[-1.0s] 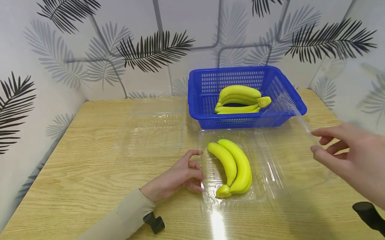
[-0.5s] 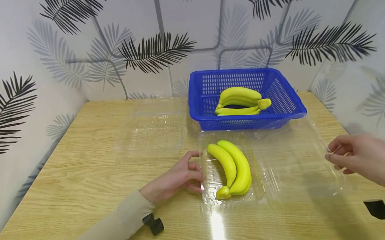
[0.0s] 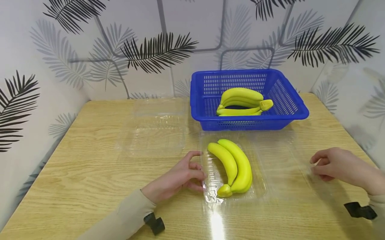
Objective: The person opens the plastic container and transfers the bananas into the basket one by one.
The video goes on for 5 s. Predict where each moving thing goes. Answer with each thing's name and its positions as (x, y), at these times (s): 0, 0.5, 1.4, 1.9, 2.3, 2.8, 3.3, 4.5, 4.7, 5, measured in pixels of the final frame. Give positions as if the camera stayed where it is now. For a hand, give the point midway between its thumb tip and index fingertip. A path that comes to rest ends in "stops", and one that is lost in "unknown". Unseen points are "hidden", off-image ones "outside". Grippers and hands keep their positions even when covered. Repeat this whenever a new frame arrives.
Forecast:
bunch of two yellow bananas: (236, 165) (236, 165) (236, 165) (233, 159) (234, 159) (238, 152) (247, 130) (244, 91) (242, 96) (239, 102)
left hand: (204, 161) (204, 153) (205, 156) stops
right hand: (303, 163) (297, 158) (252, 139) (230, 146) (230, 143) (232, 138) (242, 116) (240, 84) (238, 89) (235, 96)

